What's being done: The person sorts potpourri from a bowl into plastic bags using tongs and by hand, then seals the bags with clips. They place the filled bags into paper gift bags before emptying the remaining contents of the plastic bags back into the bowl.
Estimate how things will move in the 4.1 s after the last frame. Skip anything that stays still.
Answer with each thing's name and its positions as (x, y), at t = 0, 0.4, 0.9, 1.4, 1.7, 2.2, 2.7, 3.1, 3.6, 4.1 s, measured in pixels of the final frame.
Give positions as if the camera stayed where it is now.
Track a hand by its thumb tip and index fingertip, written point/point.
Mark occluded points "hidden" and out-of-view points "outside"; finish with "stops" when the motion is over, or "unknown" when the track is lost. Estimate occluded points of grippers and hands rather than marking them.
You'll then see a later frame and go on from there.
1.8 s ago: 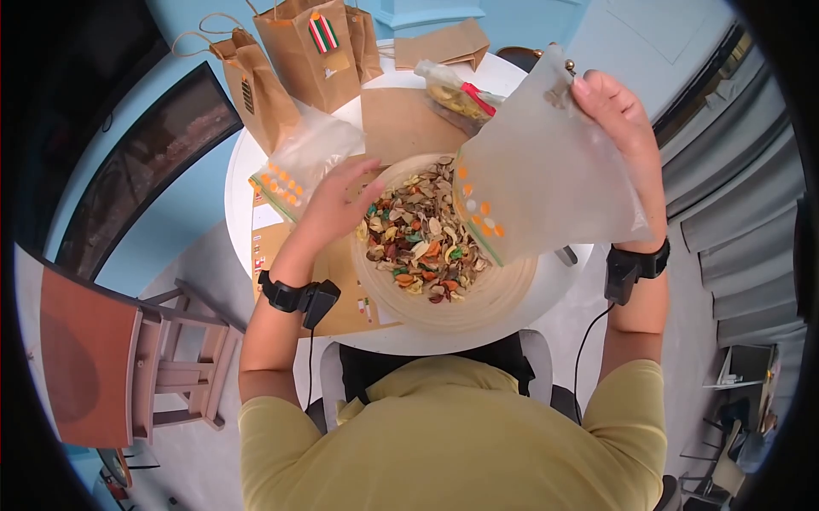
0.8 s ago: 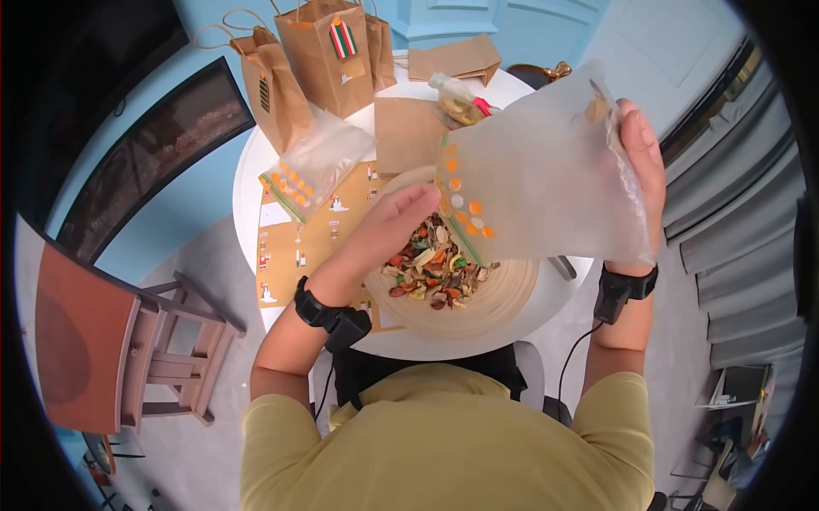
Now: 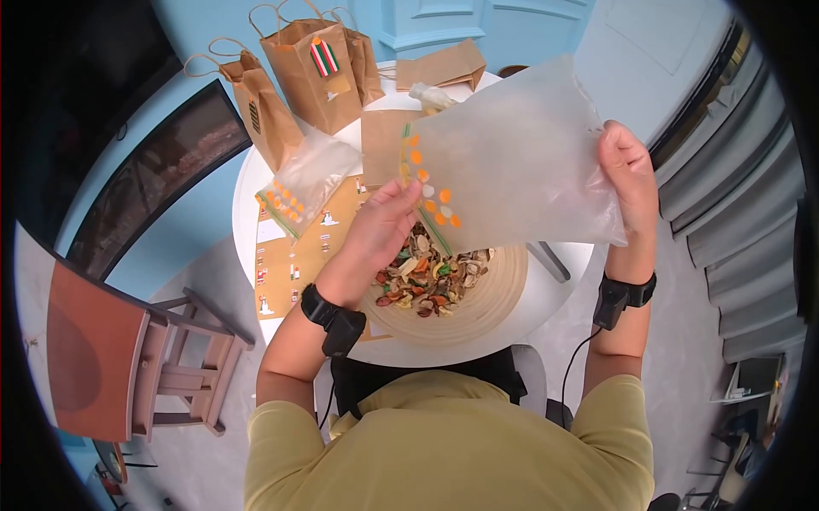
clear zip bag with orange and white dots: (509, 166) (527, 178) (397, 127) (304, 178) stops
clear zip bag with green seal for yellow petals: (433, 97) (433, 97) (433, 97) (433, 97) (433, 97) (433, 97) (433, 97) (450, 103) (344, 294) (338, 358)
red sealing clip: (466, 116) (466, 116) (466, 116) (466, 116) (466, 116) (466, 116) (466, 116) (468, 96) (343, 257) (324, 327)
left hand: (414, 182)/(426, 175) (424, 182)/(440, 176) (324, 136)/(336, 130) (337, 216)/(305, 191) (403, 249)/(369, 211) (443, 260)/(421, 204) (406, 265)/(387, 223) (394, 260)/(375, 227) (350, 325)/(308, 280) (307, 340)/(307, 319)
right hand: (603, 134)/(605, 159) (623, 132)/(615, 154) (576, 149)/(556, 164) (531, 214)/(528, 212) (509, 230)/(512, 216) (505, 232)/(511, 216) (493, 151)/(510, 126) (464, 106)/(475, 104) (377, 254)/(369, 230) (344, 341)/(347, 316)

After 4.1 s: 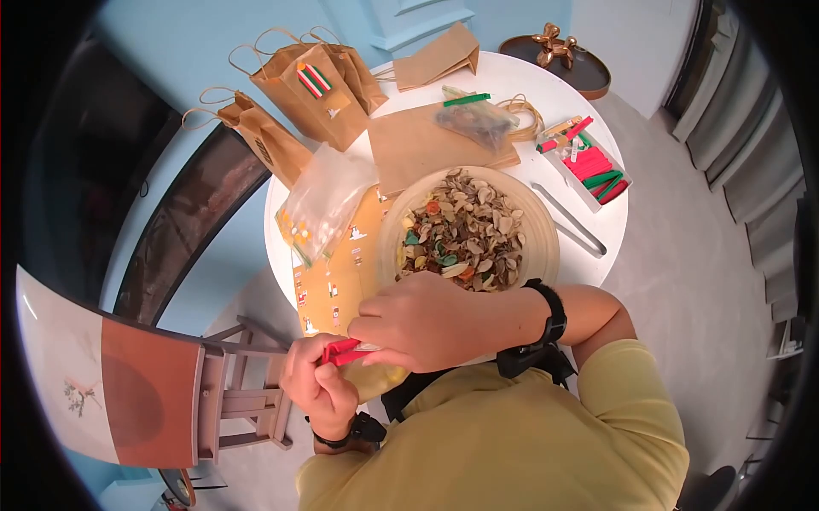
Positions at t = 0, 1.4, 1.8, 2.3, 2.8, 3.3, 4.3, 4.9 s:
clear zip bag with green seal for yellow petals: (369, 374) (382, 340) (395, 303) (447, 257) (469, 254) (469, 257) (479, 250) (489, 248)
red sealing clip: (346, 351) (608, 167) (611, 185) stops
left hand: (330, 365)/(335, 342) (304, 316)/(302, 297) (265, 296)/(296, 271) (383, 275)/(354, 242) (412, 263)/(395, 256) (377, 262)/(377, 265) (413, 276)/(394, 269) (425, 269)/(421, 267)
right hand: (372, 358)/(372, 335) (576, 189)/(595, 169) (463, 356)/(437, 317) (491, 265)/(479, 237) (509, 264)/(500, 243) (531, 258)/(520, 238) (544, 254)/(529, 231) (556, 246)/(542, 232)

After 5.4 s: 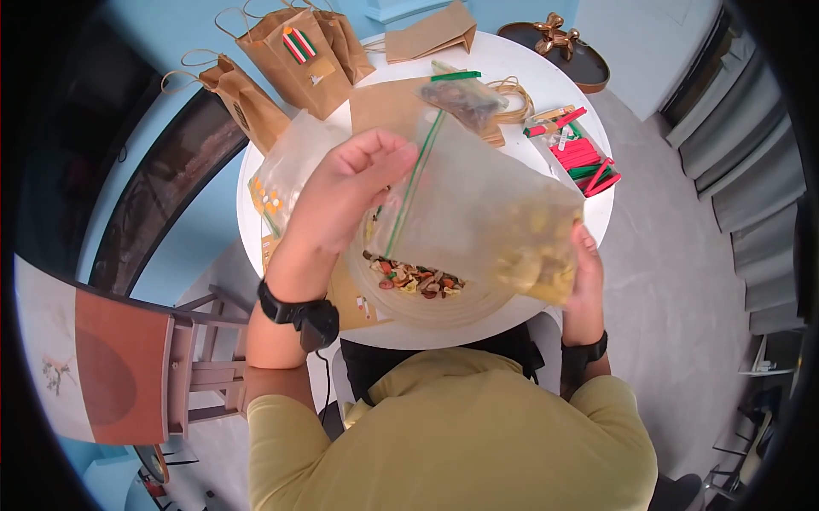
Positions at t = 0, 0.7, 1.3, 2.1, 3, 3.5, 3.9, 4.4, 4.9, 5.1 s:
clear zip bag with green seal for yellow petals: (480, 211) (530, 183) (473, 140) (452, 126) (298, 154) (303, 167) (302, 174) stops
orange-dotted zip bag for pine cones: (462, 97) (462, 97) (462, 97) (462, 97) (462, 97) (457, 96) (452, 98) (371, 265) (382, 358) (382, 356)
green sealing clip: (456, 77) (456, 77) (456, 77) (456, 77) (456, 77) (456, 77) (450, 69) (312, 250) (349, 332) (351, 331)
left hand: (407, 153)/(412, 156) (431, 200)/(431, 205) (396, 216)/(403, 222) (365, 181)/(394, 172) (256, 189)/(239, 188) (319, 208)/(312, 192) (316, 221)/(304, 202) (328, 271)/(294, 233) (361, 345)/(339, 323) (363, 343)/(341, 322)
right hand: (580, 225)/(557, 214) (600, 115)/(582, 125) (419, 33)/(445, 73) (496, 26)/(517, 53) (520, 111)/(522, 113) (485, 90)/(492, 85) (467, 88)/(474, 87) (382, 220)/(379, 212) (376, 345)/(377, 313) (373, 342)/(377, 319)

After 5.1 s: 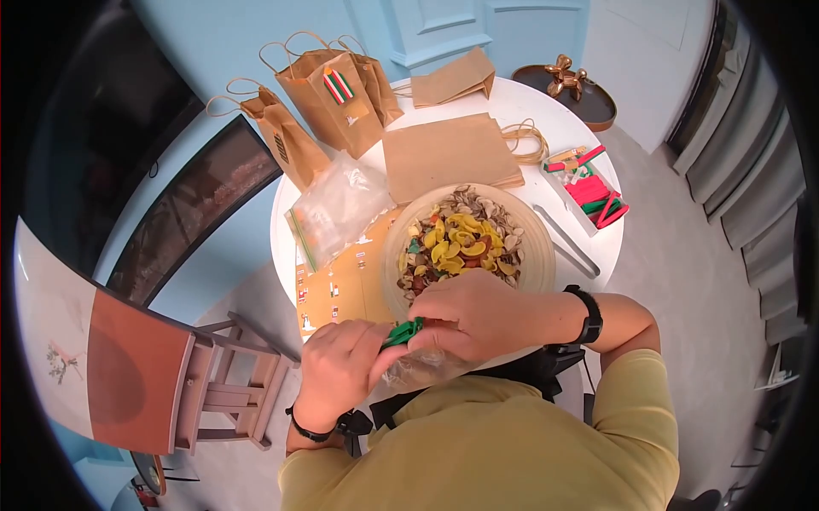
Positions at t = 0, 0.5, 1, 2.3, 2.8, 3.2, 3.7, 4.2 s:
orange-dotted zip bag for pine cones: (422, 365) (427, 366) (413, 350) (408, 347) (431, 331) (443, 318) (486, 293) (458, 307)
green sealing clip: (402, 333) (393, 324) (327, 297) (411, 298) (574, 176) (583, 187) stops
left hand: (406, 351)/(388, 331) (398, 338)/(382, 314) (335, 316)/(324, 305) (401, 367)/(385, 327) (378, 341)/(375, 333) (387, 327)/(386, 321) (398, 318)/(431, 280) (401, 321)/(417, 301)
right hand: (418, 348)/(422, 328) (423, 346)/(423, 328) (433, 331)/(435, 327) (441, 335)/(446, 330) (587, 204)/(591, 198) (576, 210)/(579, 170) (507, 306)/(484, 269) (516, 284)/(500, 274)

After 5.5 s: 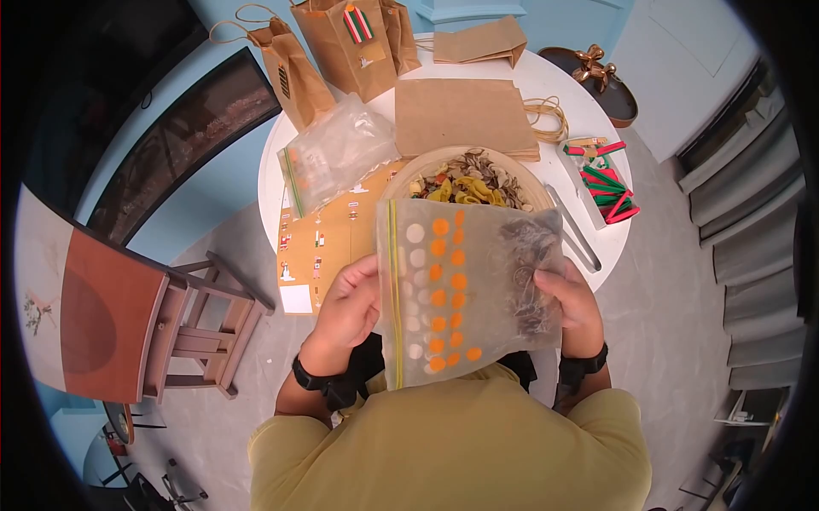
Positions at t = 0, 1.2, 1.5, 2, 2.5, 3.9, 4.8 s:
orange-dotted zip bag for pine cones: (471, 287) (569, 239) (577, 234) (575, 234) (593, 223) (585, 175) (501, 126)
left hand: (374, 265)/(402, 258) (521, 168)/(528, 179) (537, 167)/(544, 177) (590, 165)/(599, 174) (539, 148)/(551, 161) (481, 188)/(491, 199) (410, 139)/(422, 138)
right hand: (536, 272)/(519, 251) (648, 250)/(626, 231) (648, 242)/(633, 235) (613, 244)/(597, 251) (653, 226)/(639, 216) (622, 75)/(635, 110) (579, 136)/(574, 123)

